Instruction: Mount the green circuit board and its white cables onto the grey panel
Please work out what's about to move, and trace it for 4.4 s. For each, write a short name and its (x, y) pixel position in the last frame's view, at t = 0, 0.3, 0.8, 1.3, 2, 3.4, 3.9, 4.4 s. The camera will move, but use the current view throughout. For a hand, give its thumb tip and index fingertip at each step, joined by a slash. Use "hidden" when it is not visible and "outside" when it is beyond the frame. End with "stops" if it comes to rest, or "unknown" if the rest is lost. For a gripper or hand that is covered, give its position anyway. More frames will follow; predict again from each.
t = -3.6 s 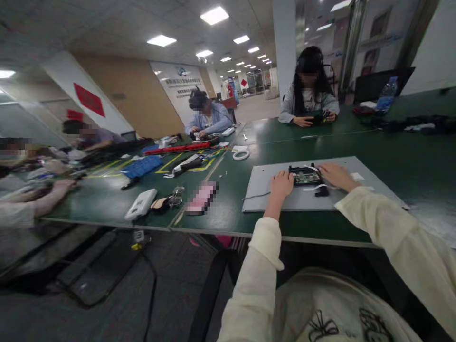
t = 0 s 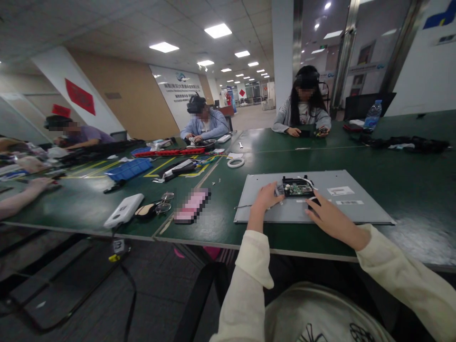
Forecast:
grey panel: (310, 199) (310, 199) (310, 199) (316, 193) (394, 189) (413, 181) (452, 186) (452, 186)
green circuit board in black bracket: (298, 188) (298, 188) (298, 188) (298, 188) (298, 188) (385, 170) (384, 169) (383, 167)
left hand: (284, 197)/(280, 184) (283, 196)/(280, 183) (282, 196)/(278, 179) (278, 184)/(276, 172) (278, 189)/(276, 176) (277, 192)/(276, 179) stops
right hand: (308, 213)/(305, 202) (302, 212)/(302, 201) (300, 218)/(297, 202) (303, 218)/(299, 201) (347, 190)/(353, 183) (352, 178)/(367, 177) unknown

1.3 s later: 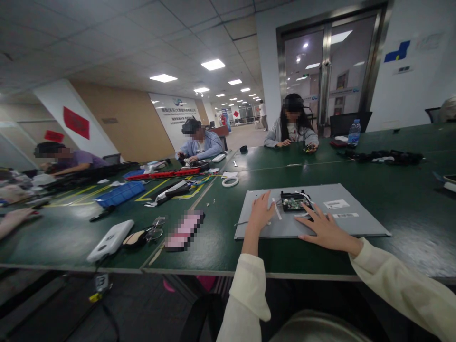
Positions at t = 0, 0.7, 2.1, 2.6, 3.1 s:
grey panel: (308, 212) (380, 203) (389, 197) (415, 203) (415, 203)
green circuit board in black bracket: (295, 202) (295, 202) (371, 185) (370, 183) (369, 182)
right hand: (300, 237)/(295, 218) (341, 205)/(347, 197) (345, 192)/(359, 190) unknown

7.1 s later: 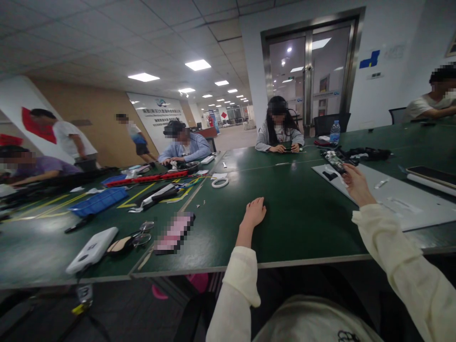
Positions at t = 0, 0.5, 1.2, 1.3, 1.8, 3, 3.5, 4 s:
green circuit board in black bracket: (336, 161) (284, 196) (286, 197) (286, 197) (286, 197) (286, 193) (287, 198) (287, 199)
white tape strip: hidden (290, 206) (293, 205) (293, 205) (292, 198) (257, 193) (263, 207) (264, 210)
left hand: (265, 206)/(265, 197) (250, 198)/(252, 190) (255, 199)/(259, 199) (255, 199)/(259, 199) (260, 199)/(266, 197) (270, 190)/(274, 187) (273, 195)/(273, 191) (275, 196)/(273, 193)
right hand: (343, 169)/(343, 167) (294, 196)/(290, 193) (298, 203)/(302, 207) (298, 203)/(302, 207) (299, 197)/(300, 199) (261, 195)/(270, 202) unknown

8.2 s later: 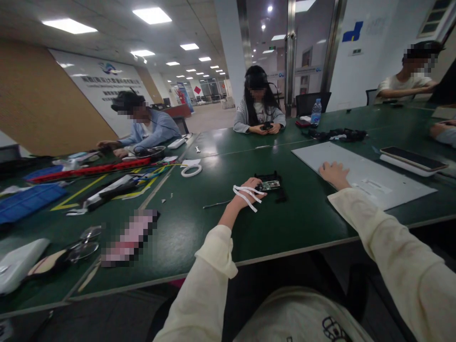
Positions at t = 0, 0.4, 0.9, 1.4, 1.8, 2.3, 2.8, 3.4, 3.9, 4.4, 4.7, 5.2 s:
grey panel: (359, 174) (352, 177) (333, 177) (306, 181) (279, 192) (265, 203) (265, 202) (262, 199) (263, 204) stops
green circuit board in black bracket: (269, 185) (269, 186) (267, 187) (247, 168) (247, 168) (254, 176) (261, 184) (261, 187) (263, 189) (261, 191) (261, 193) (257, 192)
white tape strip: (246, 199) (248, 198) (247, 198) (228, 190) (227, 190) (231, 194) (237, 198) (239, 199) (242, 202) (240, 202) (240, 203) (238, 197)
white tape strip: (249, 194) (251, 193) (249, 192) (229, 182) (227, 182) (233, 187) (240, 192) (243, 194) (245, 196) (243, 196) (243, 197) (239, 189)
white tape strip: (252, 190) (254, 189) (252, 187) (231, 177) (230, 178) (236, 182) (243, 188) (246, 191) (248, 192) (247, 192) (246, 193) (241, 184)
left hand: (266, 196)/(264, 185) (268, 195)/(264, 181) (267, 196)/(258, 186) (247, 177)/(237, 172) (247, 176)/(237, 173) (252, 183)/(245, 178) (258, 193)/(254, 186) (260, 197)/(253, 188) (263, 199)/(257, 182) (261, 199)/(261, 186) (262, 201)/(262, 186) (250, 178)/(248, 167)
right hand: (322, 169)/(326, 168) (316, 170)/(319, 169) (301, 175)/(304, 171) (278, 184)/(280, 177) (256, 212)/(256, 193) (262, 238)/(248, 223) (297, 189)/(295, 180) (292, 183)/(288, 176) (292, 182)/(286, 175) (292, 182)/(285, 176) (292, 183)/(285, 176) (276, 180)/(270, 181)

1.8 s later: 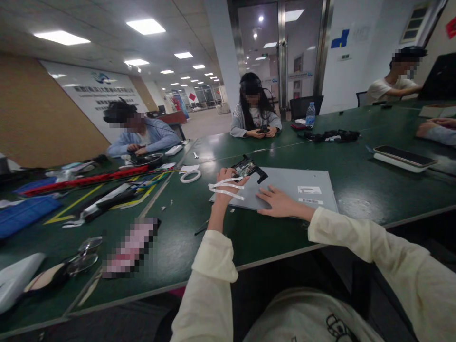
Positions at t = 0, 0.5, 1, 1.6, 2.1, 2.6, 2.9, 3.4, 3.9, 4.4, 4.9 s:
grey panel: (279, 192) (267, 203) (266, 203) (263, 200) (265, 205) stops
green circuit board in black bracket: (247, 170) (255, 177) (262, 185) (262, 188) (264, 189) (262, 192) (262, 193) stops
white tape strip: (228, 193) (233, 197) (238, 201) (240, 202) (243, 204) (241, 204) (241, 205) (240, 199) (241, 200) (239, 201) (261, 180)
white tape strip: (228, 185) (234, 189) (241, 194) (243, 196) (246, 198) (244, 198) (244, 199) (240, 192) stops
white tape strip: (230, 181) (236, 185) (243, 190) (246, 193) (249, 194) (247, 194) (247, 195) (242, 186) (240, 185) stops
left hand: (247, 178)/(237, 175) (252, 185)/(246, 180) (259, 194)/(254, 187) (261, 198)/(254, 190) (264, 200)/(257, 184) (262, 200)/(261, 188) (263, 202)/(262, 187) (251, 180)/(248, 169) (248, 178)/(244, 168) (241, 179)/(238, 168) (242, 178)/(242, 167)
right hand: (258, 213)/(257, 195) (266, 238)/(251, 224) (297, 189)/(294, 180) (291, 183)/(287, 176) (291, 182)/(285, 176) (291, 182)/(284, 176) (291, 183)/(284, 177) (276, 181)/(270, 182) (254, 200)/(253, 205) (253, 206)/(253, 209) (270, 182)/(270, 185)

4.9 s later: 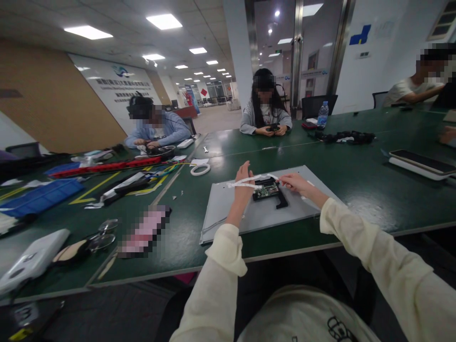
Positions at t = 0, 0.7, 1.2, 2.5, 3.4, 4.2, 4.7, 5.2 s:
white tape strip: (244, 185) (257, 186) (258, 186) (256, 188) (258, 193) (265, 199) (253, 204) (250, 194)
white tape strip: (244, 181) (260, 184) (261, 185) (260, 183) (283, 186) (284, 196) (279, 195) hidden
left hand: (250, 173)/(251, 161) (268, 183)/(270, 179) (267, 182)/(270, 180) (262, 177)/(264, 168) (272, 180)/(274, 189) (275, 200)/(273, 195) (259, 199)/(261, 195) (233, 193)/(232, 191)
right hand: (278, 179)/(277, 182) (280, 182)/(280, 186) (282, 182)/(283, 186) (268, 186)/(269, 193) (288, 182)/(293, 190) (287, 195)/(294, 195) (280, 195)/(282, 200) (258, 200)/(260, 210)

